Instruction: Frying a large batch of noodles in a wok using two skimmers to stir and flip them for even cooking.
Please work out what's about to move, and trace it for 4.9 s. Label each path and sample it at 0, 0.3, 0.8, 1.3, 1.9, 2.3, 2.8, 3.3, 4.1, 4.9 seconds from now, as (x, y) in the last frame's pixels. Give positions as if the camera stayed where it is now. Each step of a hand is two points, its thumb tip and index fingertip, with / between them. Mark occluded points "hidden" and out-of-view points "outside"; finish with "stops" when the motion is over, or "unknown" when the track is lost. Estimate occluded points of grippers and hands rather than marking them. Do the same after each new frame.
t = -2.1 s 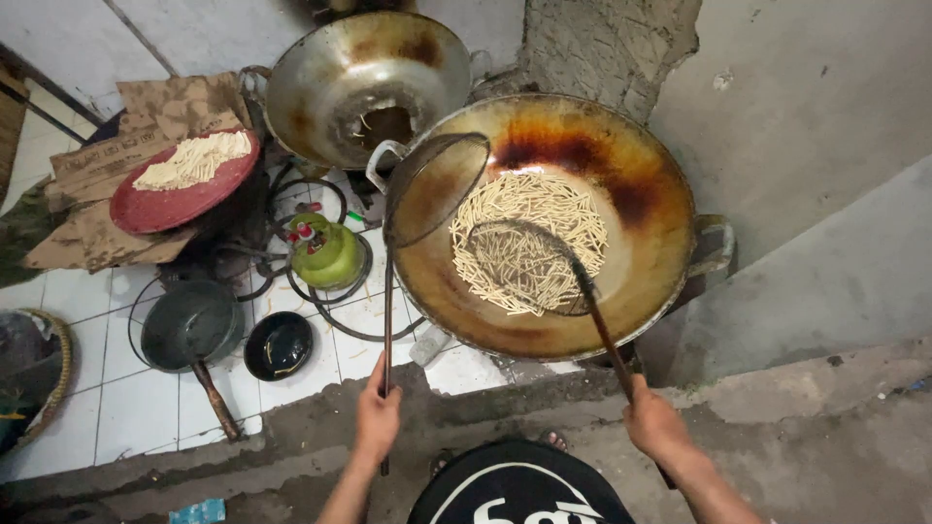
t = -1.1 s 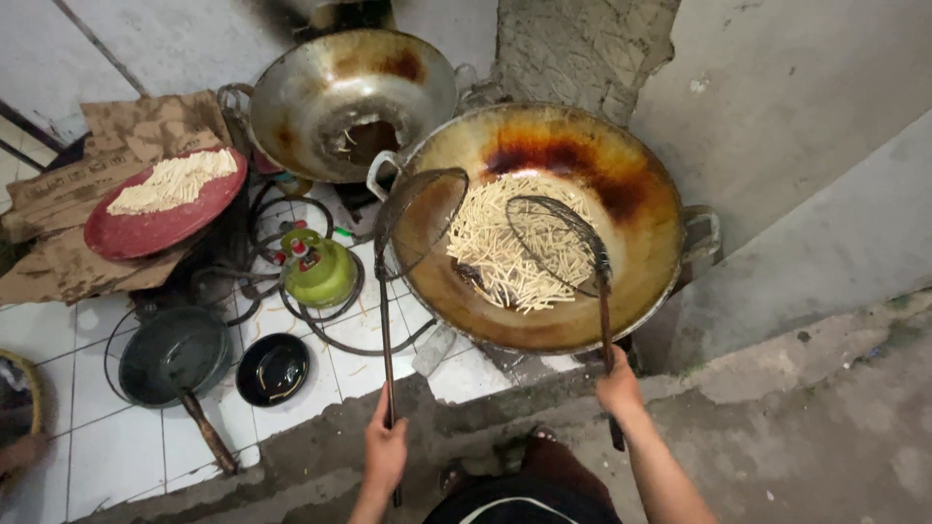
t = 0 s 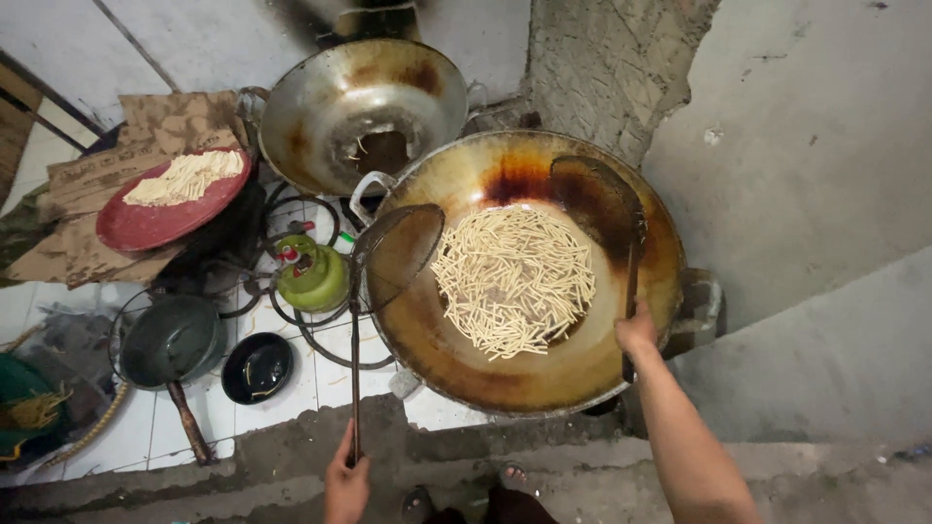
wire mesh skimmer with dark handle: (379, 284) (382, 282) (383, 283) (387, 288) (341, 267) (310, 277) (327, 270) (357, 256) (377, 232) (368, 254)
wire mesh skimmer with flat brown wooden handle: (617, 226) (583, 234) (606, 226) (548, 275) (506, 264) (466, 288) (511, 291) (616, 242) (523, 257) (559, 318)
batch of frying noodle sticks: (513, 279) (510, 278) (498, 290) (492, 268) (456, 276) (463, 302) (462, 292) (489, 275) (488, 287) (475, 302)
left hand: (364, 458)/(349, 420) (368, 456)/(352, 421) (368, 459)/(351, 422) (372, 464)/(357, 427) (331, 454)/(319, 412) (302, 450)/(289, 409) (313, 444)/(303, 403) (341, 433)/(327, 395) (340, 389)/(329, 351) (320, 405)/(317, 363)
right hand: (621, 321)/(632, 297) (591, 330)/(594, 310) (623, 311)/(628, 292) (564, 350)/(565, 360) (502, 383)/(505, 372) (474, 426)/(487, 406) (530, 442)/(545, 408) (591, 337)/(614, 323) (503, 394)/(515, 378) (532, 441)/(545, 418)

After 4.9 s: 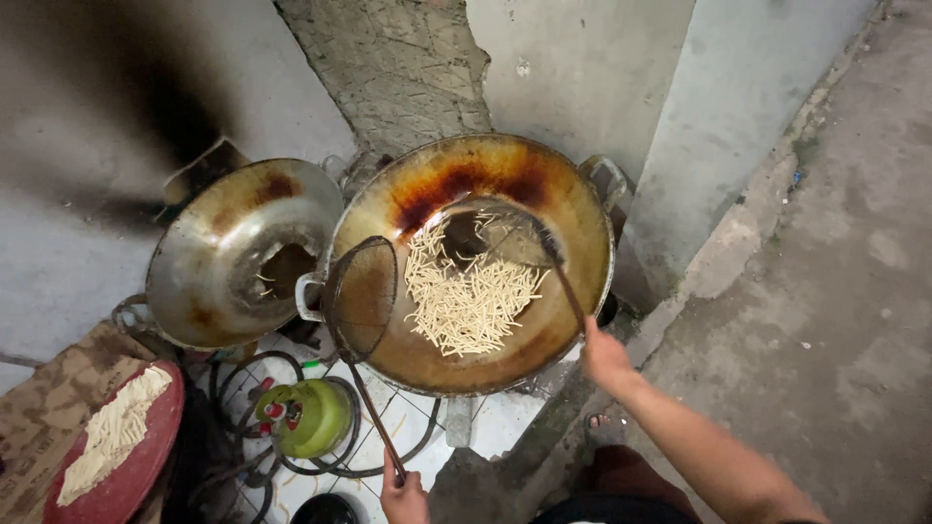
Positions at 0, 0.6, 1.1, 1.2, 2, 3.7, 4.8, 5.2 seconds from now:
wire mesh skimmer with flat brown wooden handle: (533, 250) (550, 244) (502, 253) (489, 258) (481, 263) (469, 241) (458, 241) (464, 246)
left hand: (415, 476)/(383, 449) (414, 496)/(386, 466) (424, 484)/(393, 458) (426, 482)/(394, 461) stops
right hand: (591, 348)/(584, 326) (554, 316)/(564, 297) (560, 360)/(564, 335) (569, 364)/(563, 341) (549, 343)/(540, 310) (524, 319)/(523, 291) (527, 312)/(516, 283) (536, 316)/(525, 288)

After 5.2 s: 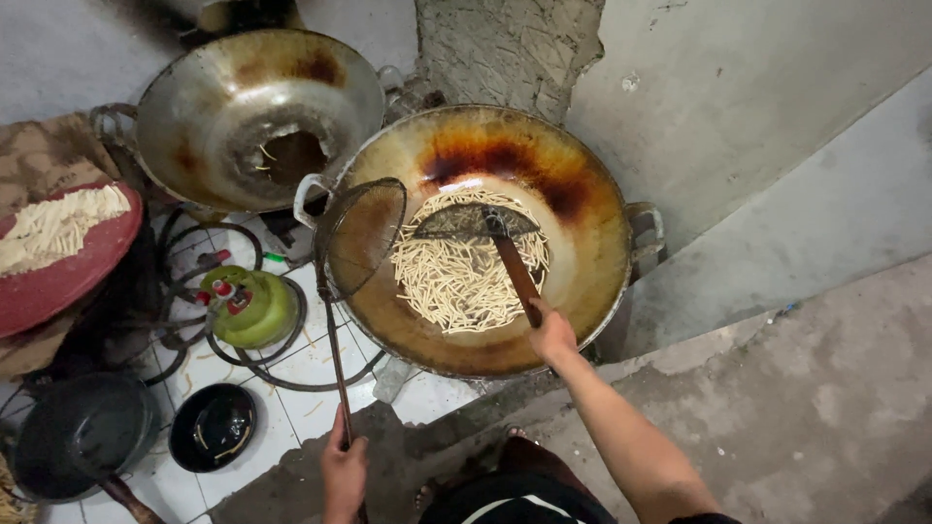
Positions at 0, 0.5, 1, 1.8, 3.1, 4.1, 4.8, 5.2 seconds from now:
wire mesh skimmer with dark handle: (345, 269) (343, 268) (345, 270) (412, 252) (343, 286) stops
wire mesh skimmer with flat brown wooden handle: (495, 233) (497, 236) (519, 276) (540, 290) (583, 327) (596, 321) (592, 316) (600, 316)
left hand: (363, 442)/(339, 406) (359, 440)/(335, 404) (357, 437)/(330, 411) (355, 449)/(351, 447) (323, 467)/(319, 469) (322, 482)/(324, 482) (324, 471)/(321, 476) (325, 470)/(323, 477)
right hand: (530, 334)/(531, 301) (530, 333)/(530, 300) (550, 381)/(552, 348) (575, 435)/(583, 439) (610, 486)/(604, 499) (616, 487)/(601, 494) (614, 486)/(598, 493) (627, 495)/(611, 499)

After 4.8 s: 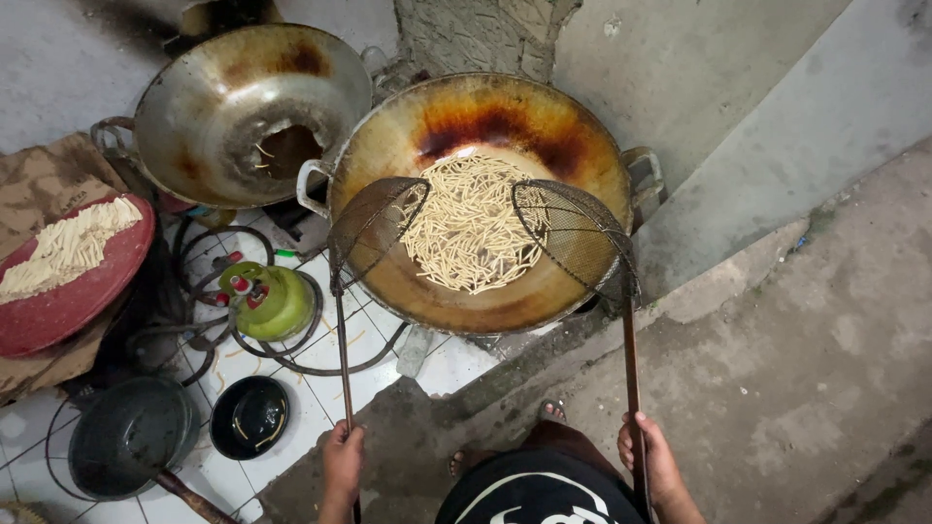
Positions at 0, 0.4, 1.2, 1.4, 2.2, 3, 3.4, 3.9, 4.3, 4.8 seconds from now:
wire mesh skimmer with dark handle: (358, 261) (362, 260) (362, 261) (363, 262) (373, 257) (378, 265) (371, 275) (345, 304) (351, 291) (345, 237)
wire mesh skimmer with flat brown wooden handle: (600, 256) (607, 254) (629, 261) (640, 265) (640, 242) (552, 189) (533, 167) (481, 160) (486, 193) (480, 225)
batch of frying noodle sticks: (472, 223) (472, 223) (472, 223) (472, 223) (472, 223) (493, 209) (493, 211) (495, 201) (491, 211) (477, 220)
left hand: (361, 429)/(360, 433) (362, 427)/(361, 434) (364, 427)/(365, 431) (367, 425)/(365, 431) (386, 425)/(383, 421) (446, 434)/(442, 432) (463, 450)/(456, 452) (473, 483)/(466, 484) (467, 461)/(463, 462) (429, 428)/(427, 428)
right hand: (637, 412)/(623, 420) (650, 416)/(636, 423) (657, 417)/(636, 418) (663, 418)/(636, 419) (642, 404)/(639, 384) (576, 280)/(572, 280) (570, 263)/(564, 257) (512, 232)/(511, 235) (537, 270)/(534, 265) (532, 312)/(532, 314)

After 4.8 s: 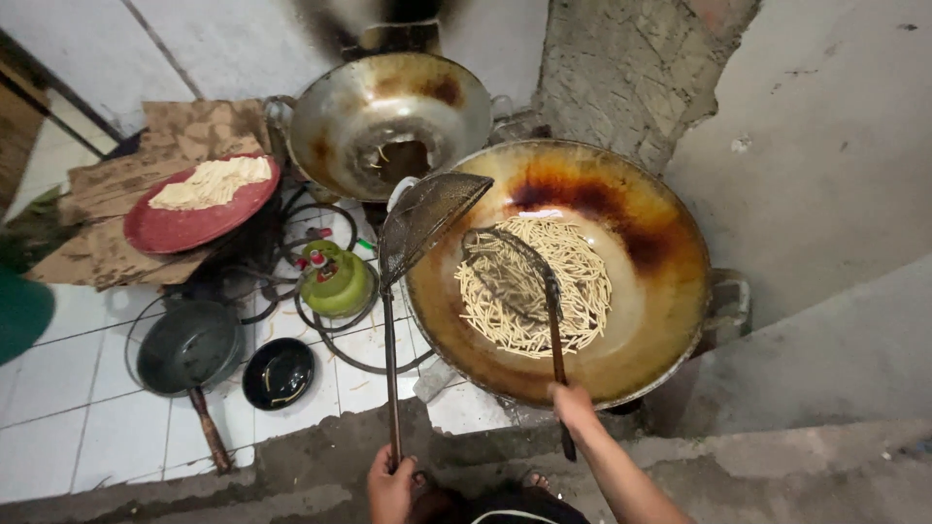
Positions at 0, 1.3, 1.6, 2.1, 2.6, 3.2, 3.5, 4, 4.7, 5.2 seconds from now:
wire mesh skimmer with dark handle: (409, 258) (409, 259) (401, 255) (407, 255) (404, 263) (398, 270) stops
wire mesh skimmer with flat brown wooden handle: (533, 291) (536, 337) (520, 330) (525, 323) (522, 315) (564, 310) (554, 318) (549, 310) (536, 318) (530, 309)
batch of frying noodle sticks: (533, 285) (532, 288) (535, 283) (530, 284) (531, 283) (528, 286) (524, 286) (527, 279) (521, 276) (508, 280)
left hand: (410, 463)/(408, 461) (350, 410)/(345, 413) (350, 415)/(344, 421) (354, 418)/(352, 422) (360, 425)/(356, 429) (360, 435)/(360, 437) stops
right hand: (552, 395)/(552, 397) (497, 444)/(514, 430) (497, 451)/(519, 431) (518, 462)/(539, 439) (513, 407)/(522, 398) (542, 414)/(557, 403) (561, 437)/(567, 420) (553, 415)/(558, 400) (543, 429)/(556, 406) (539, 448)/(550, 424)

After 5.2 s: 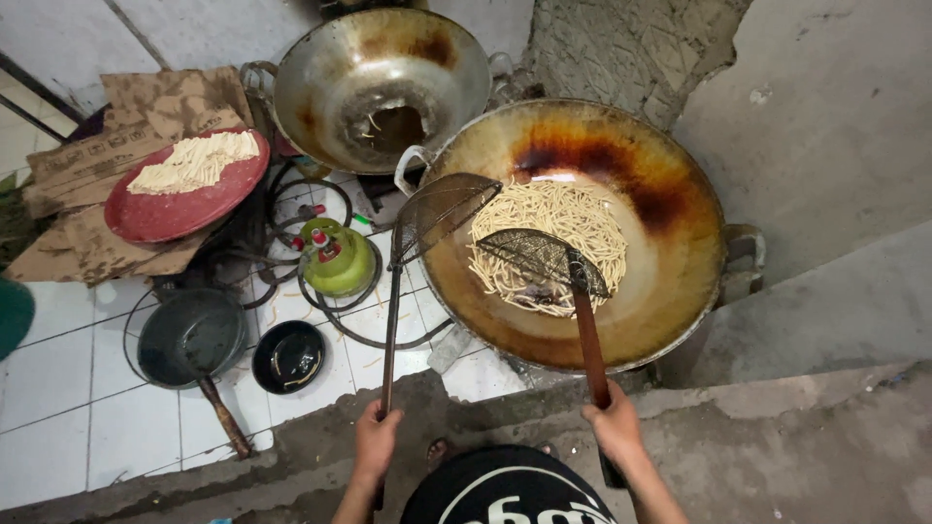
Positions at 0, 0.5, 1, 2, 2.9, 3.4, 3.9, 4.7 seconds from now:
wire mesh skimmer with dark handle: (419, 243) (418, 241) (421, 240) (423, 242) (432, 243) (440, 210) (481, 223) (465, 265)
wire mesh skimmer with flat brown wooden handle: (565, 274) (554, 290) (595, 240) (614, 242) (629, 263) (639, 243) (618, 283) (670, 290)
batch of frying noodle sticks: (546, 246) (547, 246) (553, 246) (556, 247) (575, 253) stops
left hand: (398, 411)/(399, 408) (398, 413)/(399, 408) (398, 412)/(399, 412) (400, 415)/(398, 416) (419, 411)/(417, 412) (425, 424)/(416, 416) (442, 416)/(429, 406) (438, 461)/(433, 449)
right hand: (586, 409)/(591, 385) (577, 399)/(582, 378) (593, 350)/(609, 331) (605, 341)/(623, 337) (637, 385)/(648, 368) (664, 420)/(682, 391) (675, 430)/(686, 415) (715, 449)/(704, 468)

